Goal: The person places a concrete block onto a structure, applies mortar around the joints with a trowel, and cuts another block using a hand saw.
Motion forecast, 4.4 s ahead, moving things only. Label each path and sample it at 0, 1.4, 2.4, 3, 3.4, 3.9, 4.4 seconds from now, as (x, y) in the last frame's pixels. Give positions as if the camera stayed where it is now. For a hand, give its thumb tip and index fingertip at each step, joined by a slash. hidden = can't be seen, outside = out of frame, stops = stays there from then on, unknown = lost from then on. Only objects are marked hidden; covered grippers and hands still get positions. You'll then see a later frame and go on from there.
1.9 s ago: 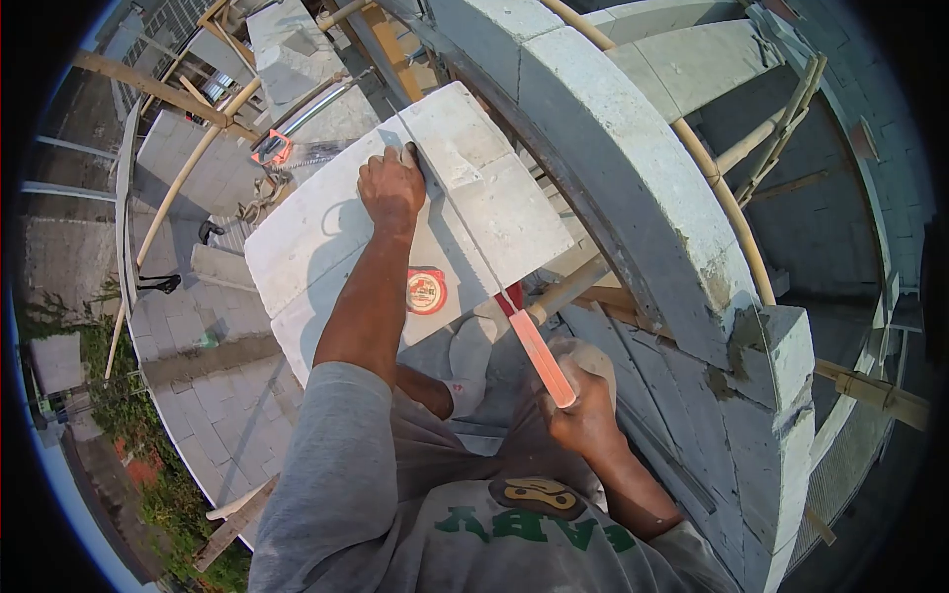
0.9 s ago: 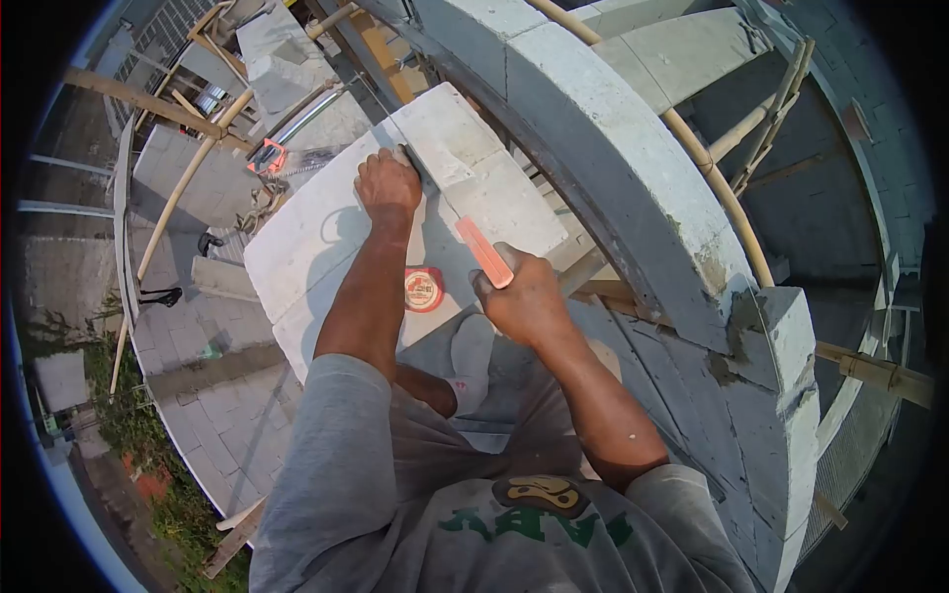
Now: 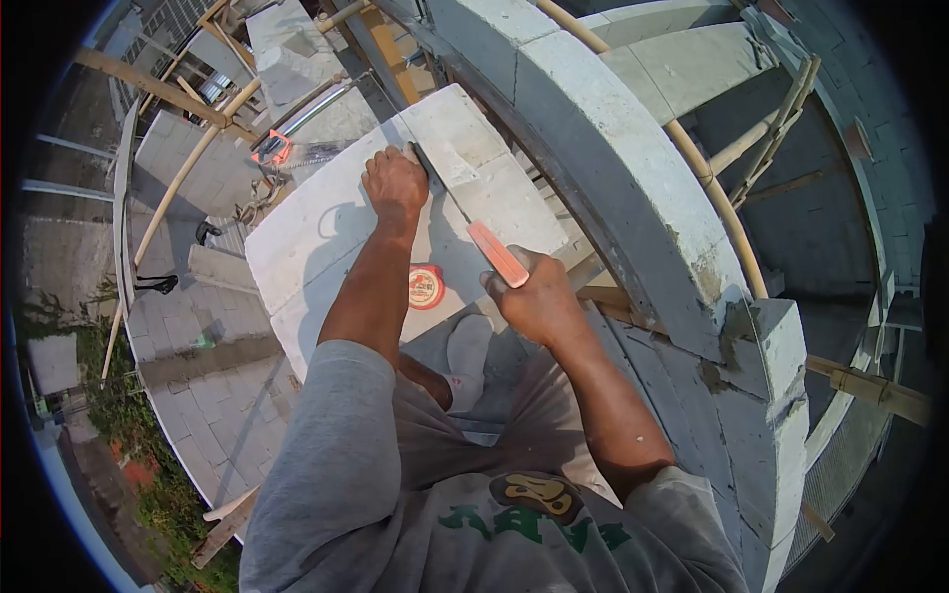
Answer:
hand saw with orange handle: (448, 193) (455, 209) (445, 174) (475, 246) (465, 235) (478, 266) (491, 285)
right hand: (493, 281)/(499, 273) (499, 315)/(506, 300) (468, 264)/(480, 268) (509, 350)/(514, 342) (495, 339)/(498, 326) (505, 371)/(507, 360) (522, 396)/(522, 371)

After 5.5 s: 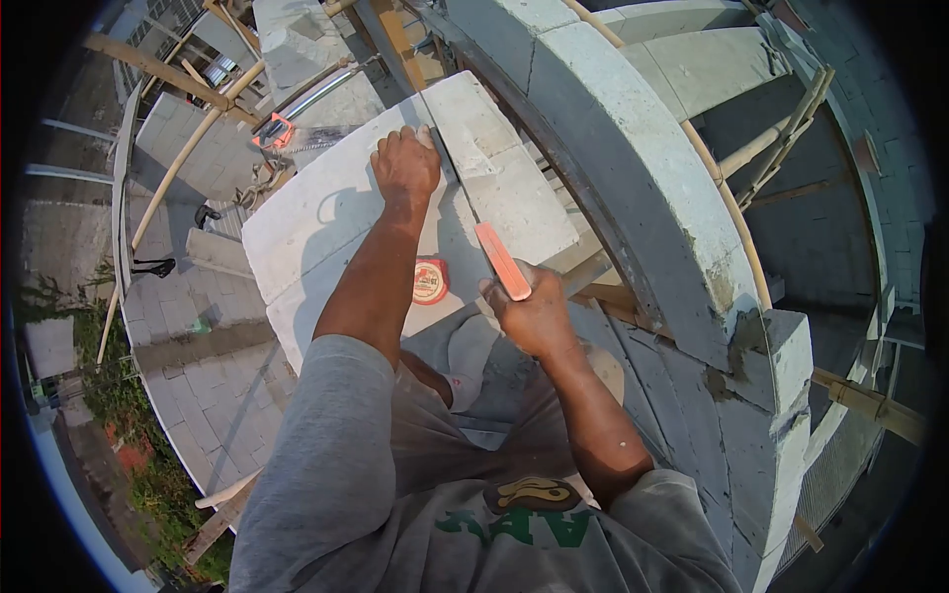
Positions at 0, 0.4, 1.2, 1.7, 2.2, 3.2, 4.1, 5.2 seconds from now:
hand saw with orange handle: (463, 190) (480, 225) (518, 275) (513, 279) (518, 284) (488, 232) (472, 179) (484, 206)
left hand: (425, 130)/(411, 140) (426, 135)/(412, 143) (424, 124)/(411, 133) (426, 124)/(413, 133) (426, 125)/(413, 134) (423, 126)/(408, 134) (442, 117)/(429, 125) (445, 117)/(432, 123)
right hand: (492, 291)/(500, 288) (525, 335)/(526, 322) (562, 394)/(560, 380) (539, 378)/(541, 360) (557, 382)/(555, 361) (526, 328)/(524, 315) (473, 276)/(488, 275) (502, 304)/(509, 296)

